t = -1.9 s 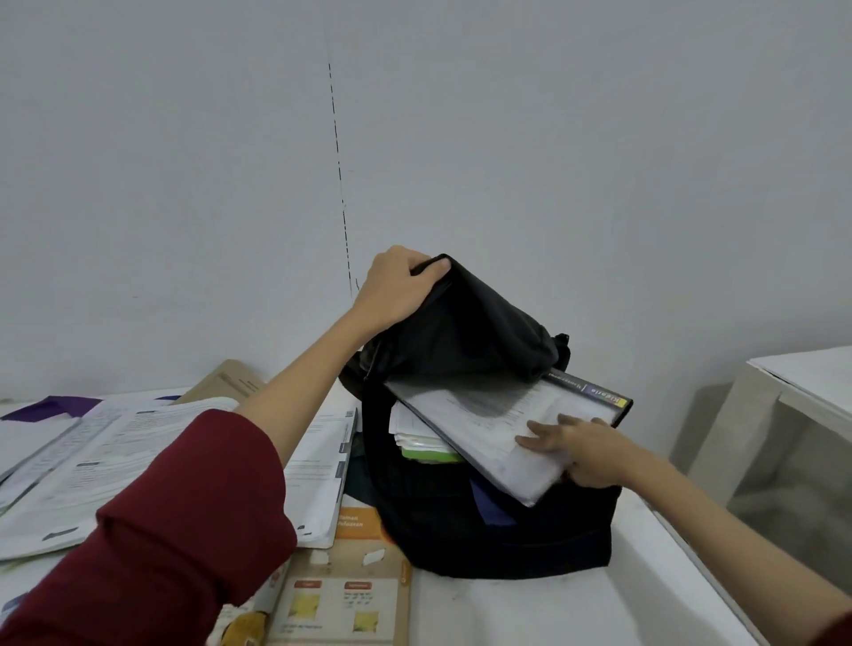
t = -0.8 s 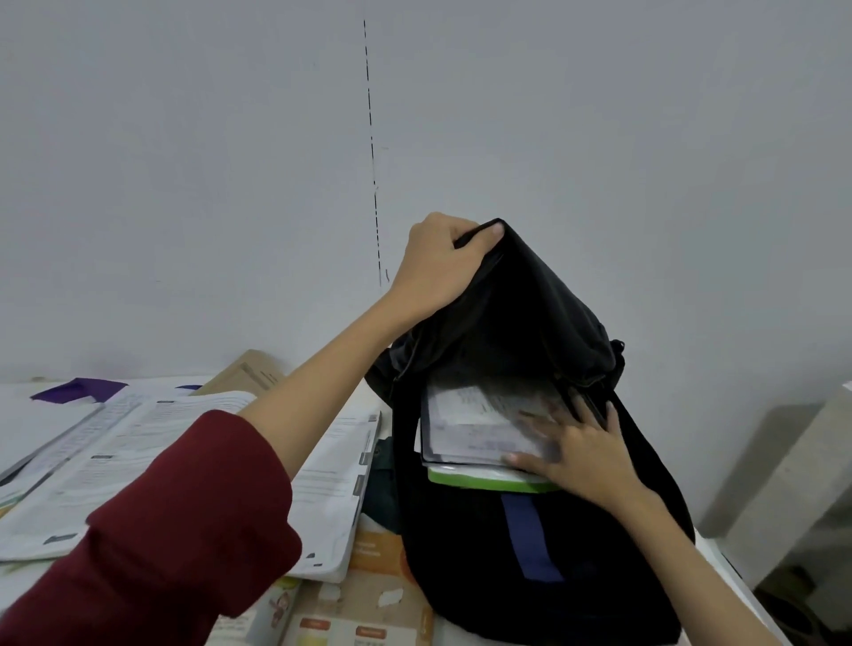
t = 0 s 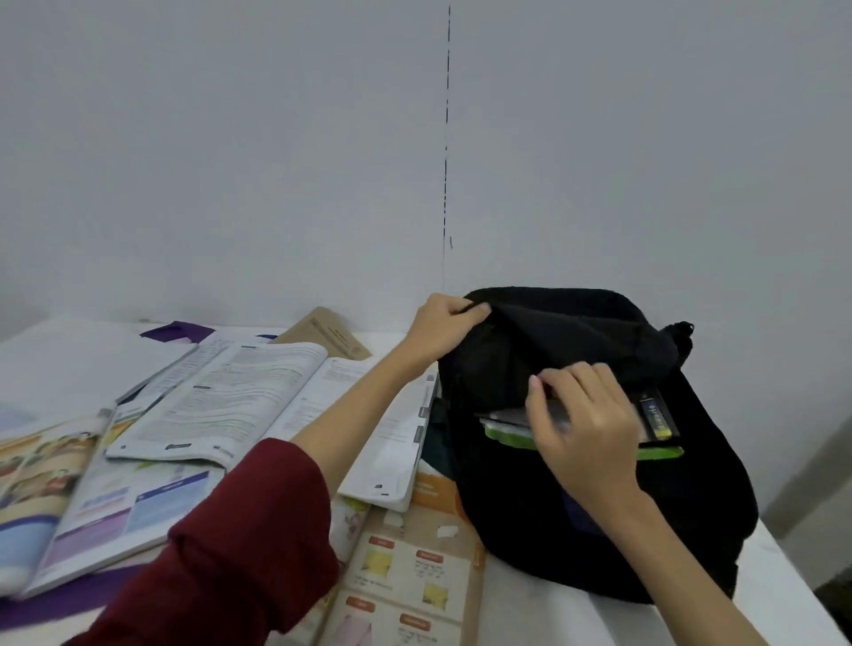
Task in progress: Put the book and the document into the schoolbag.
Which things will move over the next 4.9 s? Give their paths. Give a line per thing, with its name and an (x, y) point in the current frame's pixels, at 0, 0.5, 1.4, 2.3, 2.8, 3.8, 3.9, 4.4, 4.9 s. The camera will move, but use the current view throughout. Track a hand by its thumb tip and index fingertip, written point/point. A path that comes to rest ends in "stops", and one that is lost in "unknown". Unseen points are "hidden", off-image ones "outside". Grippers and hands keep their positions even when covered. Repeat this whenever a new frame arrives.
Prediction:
black backpack: (592, 433) (481, 385) (481, 385) (481, 385) (481, 385) (481, 385) (481, 385) (570, 447) (599, 415)
OMG Modul workbook: (280, 413) (265, 411) (115, 363) (252, 379) (235, 299) (587, 347) (697, 365) (687, 385) (639, 389)
left hand: (491, 306)/(488, 332) (158, 410)/(157, 405) (93, 294)/(80, 292) (224, 372)/(233, 366) (211, 305)/(221, 300) (482, 370)/(495, 377) (535, 456)/(533, 400) (445, 313)/(448, 314) (589, 186)/(562, 227)
right hand: (543, 374)/(544, 382) (246, 413)/(275, 403) (168, 340)/(176, 357) (316, 393)/(328, 394) (301, 319)/(310, 311) (662, 342)/(678, 328) (769, 370)/(785, 352) (742, 383)/(752, 368) (566, 381)/(553, 391)

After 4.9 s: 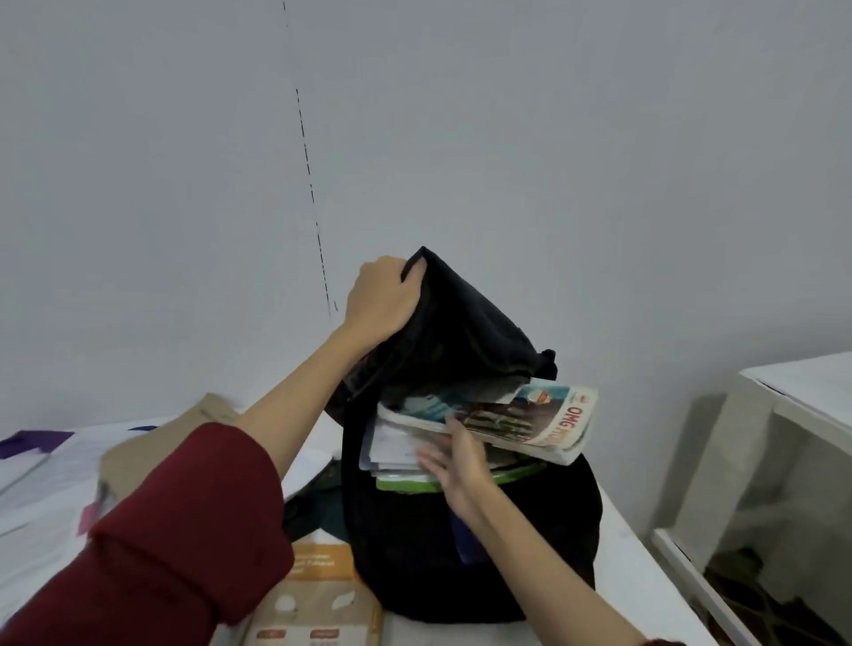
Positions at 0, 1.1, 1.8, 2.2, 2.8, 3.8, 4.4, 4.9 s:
black backpack: (459, 446) (452, 443) (449, 434) (447, 437) (446, 456) hidden outside outside
OMG Modul workbook: (499, 416) (441, 418) (430, 412) (434, 418) (390, 430) stops
Bahasa Melayu Tingkatan 1 textbook: (40, 553) (40, 553) (40, 553) (40, 553) (40, 553) outside outside outside
left hand: (417, 254)/(398, 289) (435, 253)/(409, 284) (438, 257)/(405, 284) (438, 263)/(405, 287) (392, 318)/(369, 346) outside outside outside
right hand: (442, 420)/(436, 432) (412, 458)/(419, 421) (393, 468)/(400, 420) (482, 433)/(472, 411) (442, 408)/(444, 413) outside outside (16, 554)/(36, 551)

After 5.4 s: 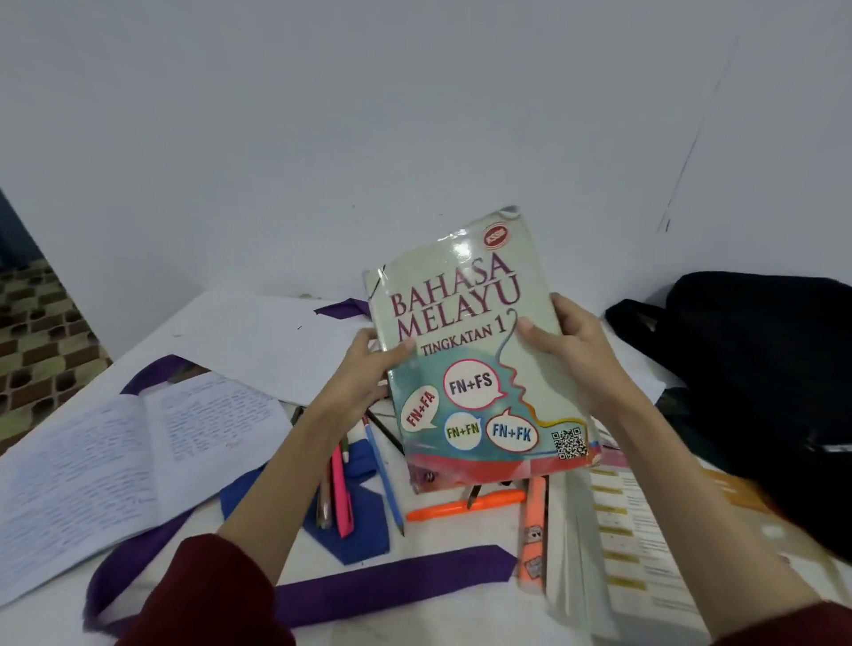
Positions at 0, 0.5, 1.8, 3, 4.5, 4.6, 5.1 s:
black backpack: (772, 393) (772, 393) outside outside outside outside outside
Bahasa Melayu Tingkatan 1 textbook: (477, 353) (639, 379) outside outside outside outside (849, 363)
left hand: (414, 338)/(401, 330) (578, 390)/(573, 362) (750, 288)/(767, 295) outside outside outside outside
right hand: (516, 322)/(515, 311) (667, 382)/(662, 357) outside outside outside outside (850, 441)/(826, 402)

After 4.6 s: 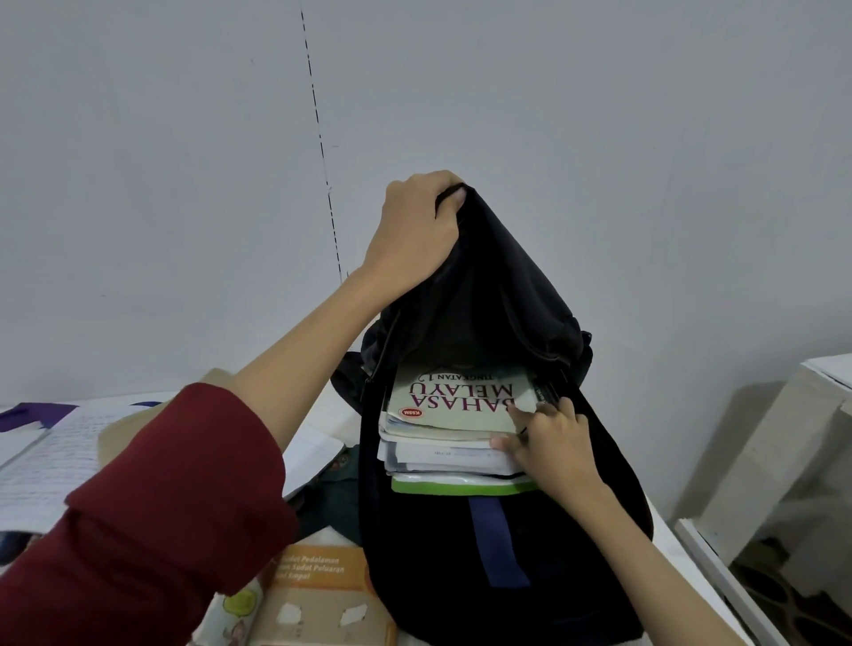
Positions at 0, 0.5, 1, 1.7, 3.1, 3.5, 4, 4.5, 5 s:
black backpack: (485, 433) (485, 436) (488, 471) (291, 460) (291, 460) (291, 460) (484, 489) (486, 451) (480, 419)
Bahasa Melayu Tingkatan 1 textbook: (459, 402) (464, 399) (425, 423) stops
brown exercise book: (146, 424) (146, 424) (146, 424) (121, 473) outside (137, 399) (552, 458) (522, 416) (456, 393)
left hand: (451, 186)/(468, 193) (446, 190)/(464, 199) (423, 254)/(436, 264) (70, 496)/(84, 495) (140, 356)/(156, 349) (302, 405)/(317, 399) (380, 385)/(386, 392) (424, 195)/(405, 236) (434, 159)/(416, 206)
right hand: (490, 429)/(511, 397) (478, 477)/(455, 441) (441, 362)/(437, 350) (184, 500)/(226, 494) (210, 397)/(236, 370) (473, 374)/(470, 368) (640, 392)/(616, 384) (572, 396)/(557, 383) (440, 419)/(450, 398)

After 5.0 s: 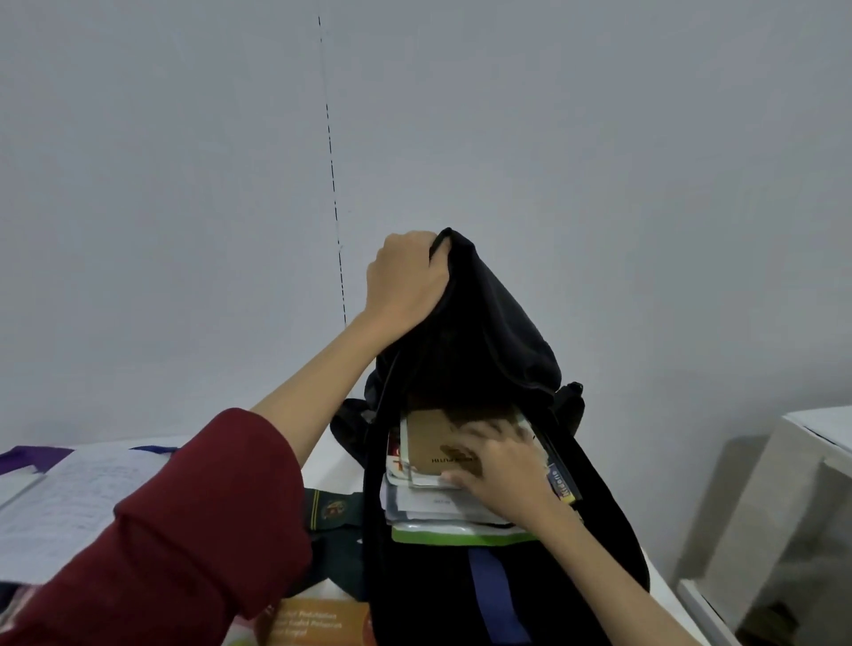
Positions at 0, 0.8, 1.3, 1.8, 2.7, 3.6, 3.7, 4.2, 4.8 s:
black backpack: (479, 466) (485, 467) (510, 500) (470, 487) (470, 487) (470, 487) (488, 512) (486, 511) (484, 472)
brown exercise book: (459, 440) (448, 423) hidden hidden hidden hidden hidden hidden (427, 423)
brown exercise book: (73, 506) (73, 506) (73, 506) (88, 516) (142, 473) (577, 432) (592, 442) (585, 428) (524, 434)
left hand: (440, 232)/(424, 271) (436, 246)/(417, 281) (335, 396)/(340, 408) outside (106, 491)/(117, 488) (482, 556)/(467, 469) (483, 569)/(483, 506) (439, 494)/(445, 509) (433, 235)/(426, 261)
right hand: (440, 467)/(450, 446) (454, 440)/(457, 444) (352, 424)/(358, 437) (195, 508)/(219, 516) (189, 495)/(195, 472) (626, 444)/(623, 424) (645, 449)/(638, 432) (635, 430)/(618, 412) (548, 434)/(539, 426)

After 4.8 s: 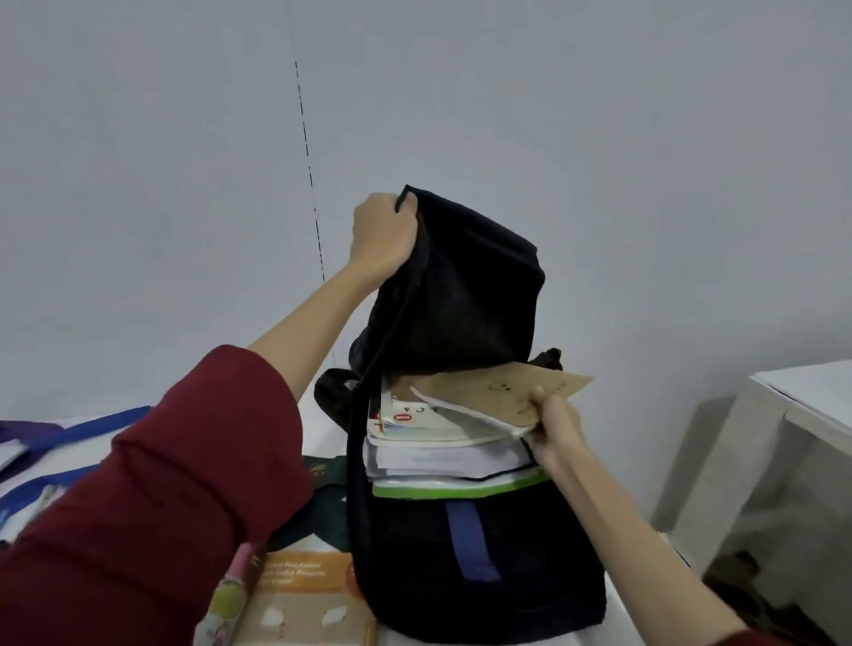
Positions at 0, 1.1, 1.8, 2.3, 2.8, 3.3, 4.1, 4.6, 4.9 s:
black backpack: (463, 433) (466, 431) (271, 390) (271, 390) (271, 390) (271, 390) (271, 390) (475, 475) (443, 442)
brown exercise book: (499, 393) (437, 384) hidden hidden hidden hidden hidden hidden hidden
white Buku Latihan exercise book: outside outside outside outside outside outside (352, 347) (551, 368) (554, 427)
left hand: (405, 196)/(397, 221) (428, 197)/(412, 232) (91, 468)/(112, 474) outside outside outside (232, 348)/(263, 355) (443, 520)/(461, 485) (331, 280)/(332, 310)
right hand: (522, 392)/(514, 386) (444, 395)/(441, 387) (198, 446)/(205, 449) outside outside outside (345, 348)/(379, 335) (585, 365)/(571, 352) (597, 395)/(559, 391)

